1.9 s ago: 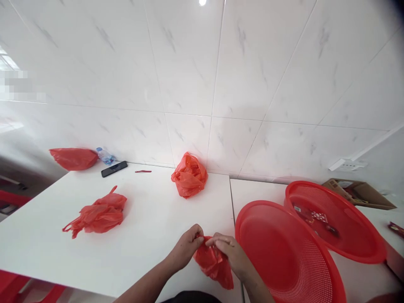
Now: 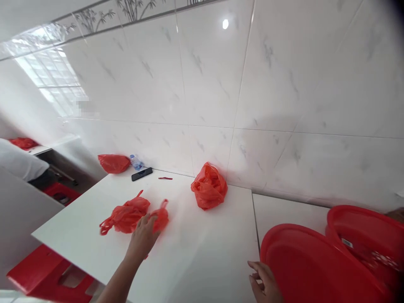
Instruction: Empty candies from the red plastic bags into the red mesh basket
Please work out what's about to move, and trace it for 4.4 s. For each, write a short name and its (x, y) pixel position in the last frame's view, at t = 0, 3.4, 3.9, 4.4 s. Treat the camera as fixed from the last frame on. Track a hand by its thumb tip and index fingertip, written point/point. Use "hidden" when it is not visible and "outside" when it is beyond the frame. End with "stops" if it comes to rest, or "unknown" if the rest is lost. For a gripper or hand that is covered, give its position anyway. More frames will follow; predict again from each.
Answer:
small red plastic bag: hidden (233, 243) (247, 261) (230, 257)
left hand: (156, 230)/(157, 220) (240, 274)/(243, 284) (202, 266)/(208, 255) (189, 224)/(191, 229)
right hand: (251, 274)/(246, 265) (238, 248)/(238, 244) unknown

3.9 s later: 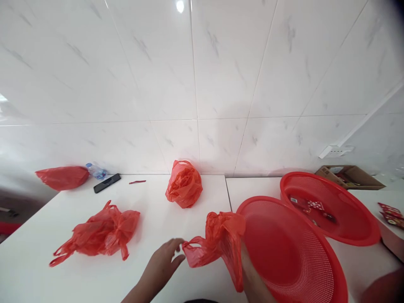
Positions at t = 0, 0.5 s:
small red plastic bag: (221, 240) (205, 242)
left hand: (180, 259)/(186, 246) (163, 223)/(166, 228)

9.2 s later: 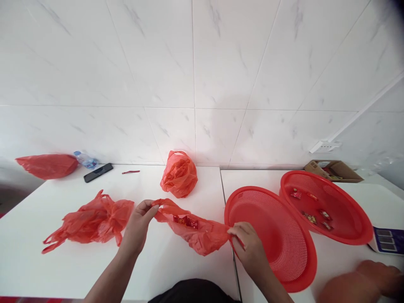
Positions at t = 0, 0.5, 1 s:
small red plastic bag: (197, 231) (199, 233) (208, 254)
left hand: (159, 204)/(158, 206) (179, 228)/(176, 229) (197, 256)/(203, 248)
right hand: (234, 236)/(226, 237) (221, 218)/(214, 223) (201, 253)/(199, 253)

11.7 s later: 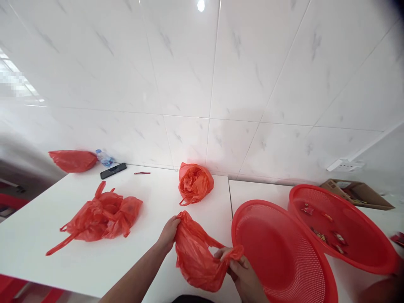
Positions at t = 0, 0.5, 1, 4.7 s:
small red plastic bag: (199, 257) (191, 269) (195, 236) hidden
left hand: (183, 221)/(184, 221) (205, 260)/(211, 255) (180, 216)/(183, 218) unknown
right hand: (229, 258)/(222, 262) (195, 280)/(197, 298) (210, 253)/(204, 259) (251, 274)/(246, 247)

